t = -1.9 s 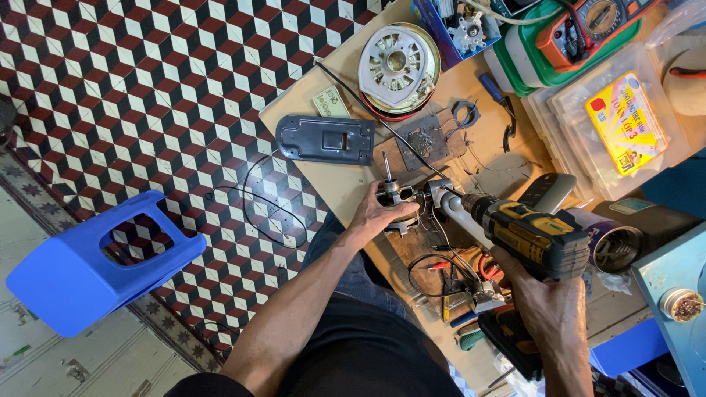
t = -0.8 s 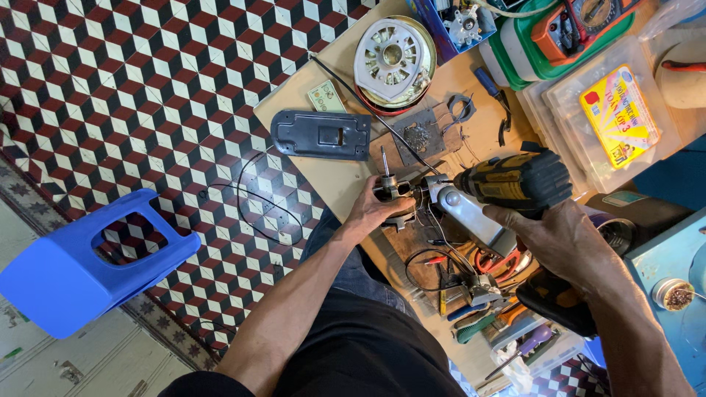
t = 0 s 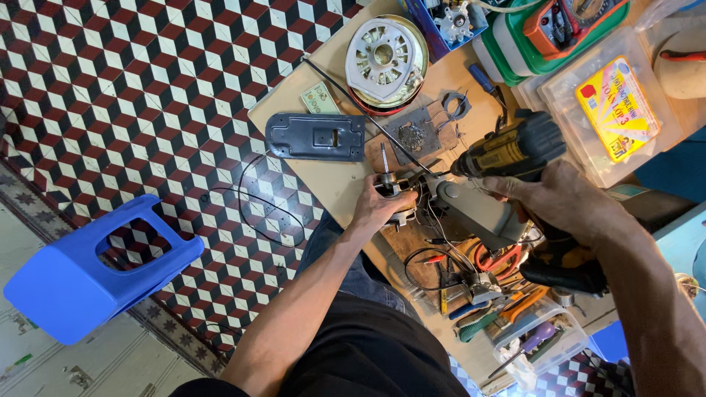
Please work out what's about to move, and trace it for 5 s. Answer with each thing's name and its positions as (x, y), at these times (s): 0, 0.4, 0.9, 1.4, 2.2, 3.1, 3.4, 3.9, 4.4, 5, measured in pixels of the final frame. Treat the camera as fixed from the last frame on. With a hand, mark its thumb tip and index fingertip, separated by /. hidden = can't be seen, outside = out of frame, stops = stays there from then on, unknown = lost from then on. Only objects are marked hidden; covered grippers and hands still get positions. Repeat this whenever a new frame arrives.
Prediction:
yellow and black cordless drill: (521, 163) (517, 115) (514, 112) (515, 112) (544, 221) (552, 373) (554, 378) stops
fan motor with grey neck housing and wiring: (438, 196) (439, 196) (440, 196) (440, 197) (425, 196) (445, 198) (465, 209) (482, 226) (474, 223) (473, 227)
grey plastic control panel cover: (540, 187) (540, 187) (540, 187) (540, 187) hidden (584, 232) (599, 254) (630, 267) (591, 270) (596, 266)
left hand: (417, 195)/(383, 176) (411, 190)/(390, 178) (416, 198)/(391, 180) (417, 198)/(393, 181) (406, 196)/(379, 178) (420, 216)/(392, 179) (433, 233)/(408, 186) (457, 248)/(433, 202) (446, 247)/(431, 190) (452, 254)/(429, 204)
right hand: (490, 189)/(519, 206) (482, 138)/(500, 148) (480, 140)/(506, 154) (483, 137)/(506, 150) (513, 232)/(537, 206) (547, 378)/(545, 383) (506, 253)/(474, 235) (517, 241)/(497, 216) (505, 237)/(486, 219) (506, 242)/(490, 223)

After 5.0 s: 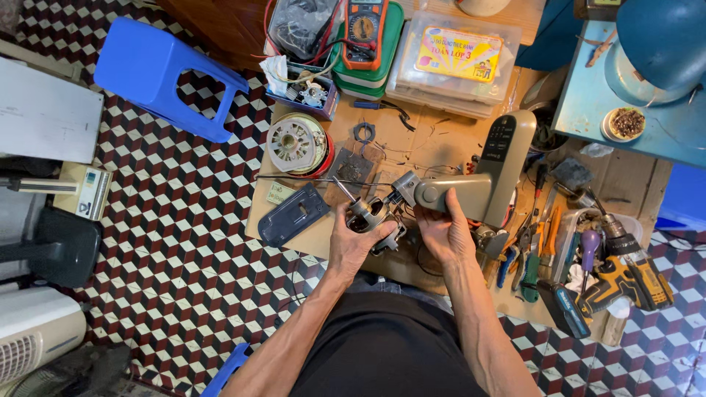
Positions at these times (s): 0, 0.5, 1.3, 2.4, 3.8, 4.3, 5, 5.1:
fan motor with grey neck housing and wiring: (414, 198) (417, 201) (411, 203) (402, 198) (392, 192) stops
grey plastic control panel cover: (505, 160) (511, 174) (478, 166) (468, 145) (460, 139) stops
left hand: (391, 226)/(365, 205) (393, 227)/(367, 208) (378, 213)/(379, 217) (372, 197)/(377, 216) (358, 191)/(366, 207) stops
right hand: (451, 192)/(442, 187) (401, 257)/(418, 236) (437, 255)/(425, 256) (410, 259)/(409, 257) (377, 272)/(374, 258) (398, 259)/(405, 241) (405, 249)/(410, 232) (405, 248)/(410, 233)

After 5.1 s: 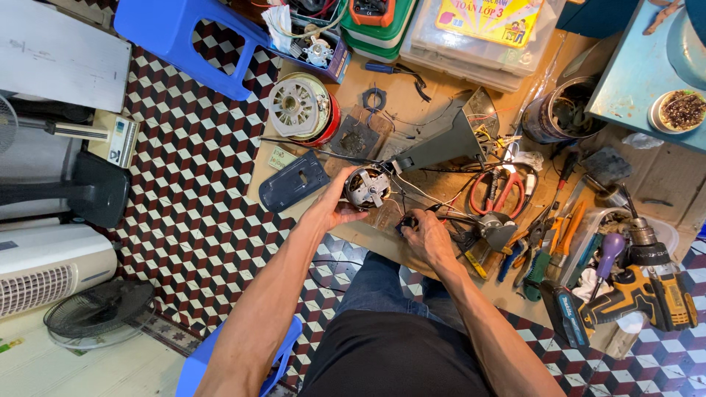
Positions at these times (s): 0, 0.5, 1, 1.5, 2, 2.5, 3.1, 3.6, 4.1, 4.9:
fan motor with grey neck housing and wiring: (395, 165) (397, 164) (400, 161) (397, 161) (399, 163) (410, 165) (416, 184) (413, 186) (419, 190) (426, 173)
grey plastic control panel cover: (480, 115) (480, 115) (480, 115) (480, 115) (480, 115) (482, 119) (494, 137) (488, 135) (509, 154) (514, 170)
left hand: (354, 163)/(364, 182) (354, 161)/(362, 178) (354, 157)/(365, 177) (349, 159)/(363, 171) (347, 158)/(364, 176) (353, 165)/(375, 191) (361, 202)/(375, 205) (363, 206)/(376, 204) (376, 220)/(370, 200) (349, 163)/(380, 156)
right hand: (404, 228)/(412, 213) (406, 229)/(411, 204) (449, 240)/(456, 220) (487, 252)/(492, 228) (383, 217)/(394, 165) (436, 149)/(447, 159) (450, 170)/(449, 193) (449, 174)/(449, 179) (457, 192)/(452, 190) (469, 172)/(456, 174)

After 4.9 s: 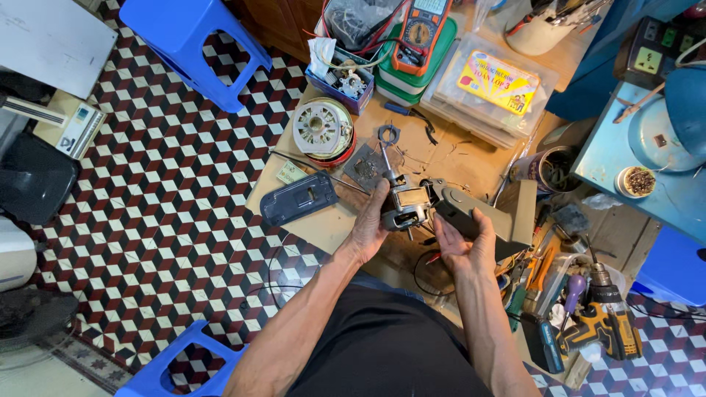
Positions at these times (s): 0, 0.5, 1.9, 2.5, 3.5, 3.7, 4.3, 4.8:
fan motor with grey neck housing and wiring: (441, 204) (439, 193) (492, 203) (502, 192) (507, 188) (520, 190) (528, 246) (501, 272)
grey plastic control panel cover: (521, 210) (459, 181) stops
left hand: (382, 184)/(403, 183) (389, 158)/(402, 168) (464, 155)/(471, 176) (482, 144)/(489, 162) (490, 143)/(493, 162) (507, 151)/(509, 150) (502, 147)/(516, 164) (394, 197)/(389, 209)
right hand: (476, 208)/(460, 209) (481, 218)/(465, 218) (480, 234)/(497, 206) (479, 224)/(499, 194) (481, 225)/(494, 201) (477, 222)/(494, 195) (483, 246)/(486, 227) (467, 277)/(460, 258)

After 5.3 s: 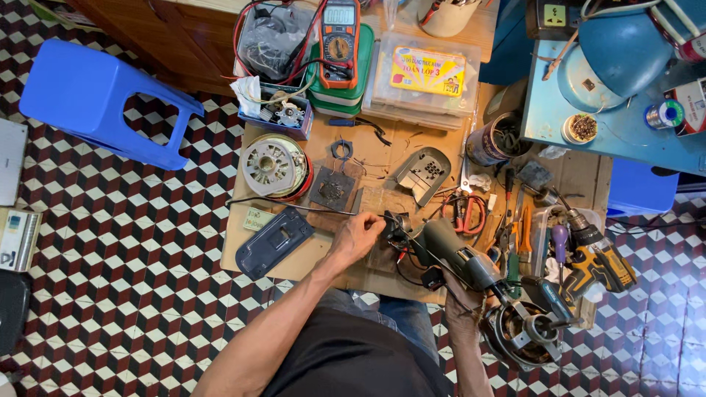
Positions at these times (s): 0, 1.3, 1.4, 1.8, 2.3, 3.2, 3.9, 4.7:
fan motor with grey neck housing and wiring: (483, 276) (510, 208) (508, 206) (489, 205) (487, 191) (485, 210) (480, 220) (486, 200)
left hand: (384, 221)/(382, 221) (405, 204)/(406, 204) (405, 205)/(406, 204) (403, 215)/(405, 213) (403, 220)/(403, 218) (398, 222)/(396, 219) (398, 192)/(393, 199) (414, 168)/(408, 155)
right hand: (452, 279)/(444, 266) (458, 250)/(465, 237) (458, 252)/(465, 238) (453, 253)/(455, 242) (445, 243)/(450, 214) (466, 289)/(466, 284) (443, 223)/(442, 227) (442, 221)/(440, 224)

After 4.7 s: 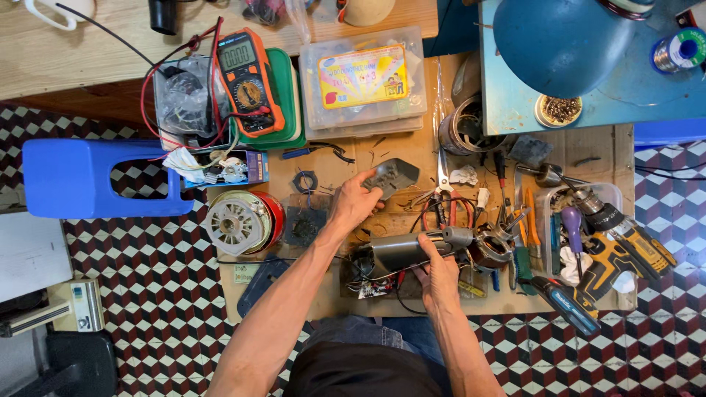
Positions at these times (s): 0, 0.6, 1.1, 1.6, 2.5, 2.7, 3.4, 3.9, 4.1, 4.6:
grey plastic control panel cover: (392, 176) (395, 164) (406, 158) (397, 158) (401, 147) (402, 150) (405, 177) (401, 184) (383, 184) (341, 199)
crumpled white tissue: (463, 175) (463, 175) (463, 175) (463, 175) (454, 176) (414, 181) (421, 184) (474, 166) (473, 172) (490, 183)
left hand: (379, 190)/(373, 171) (375, 176)/(381, 183) (389, 172)/(391, 179) (393, 191)/(393, 179) (399, 183)/(400, 170) (399, 187)/(400, 174) (393, 215)/(398, 200) (389, 223)/(398, 208) (377, 222)/(385, 207) (352, 228)/(360, 216)
right hand: (424, 239)/(426, 238) (427, 242)/(429, 241) (455, 276)/(463, 269) (492, 196)/(496, 188) (457, 175)/(463, 171) (422, 181)/(427, 175) (424, 179)/(428, 179) (475, 159)/(487, 152) (482, 189)/(491, 181) (452, 283)/(453, 281)

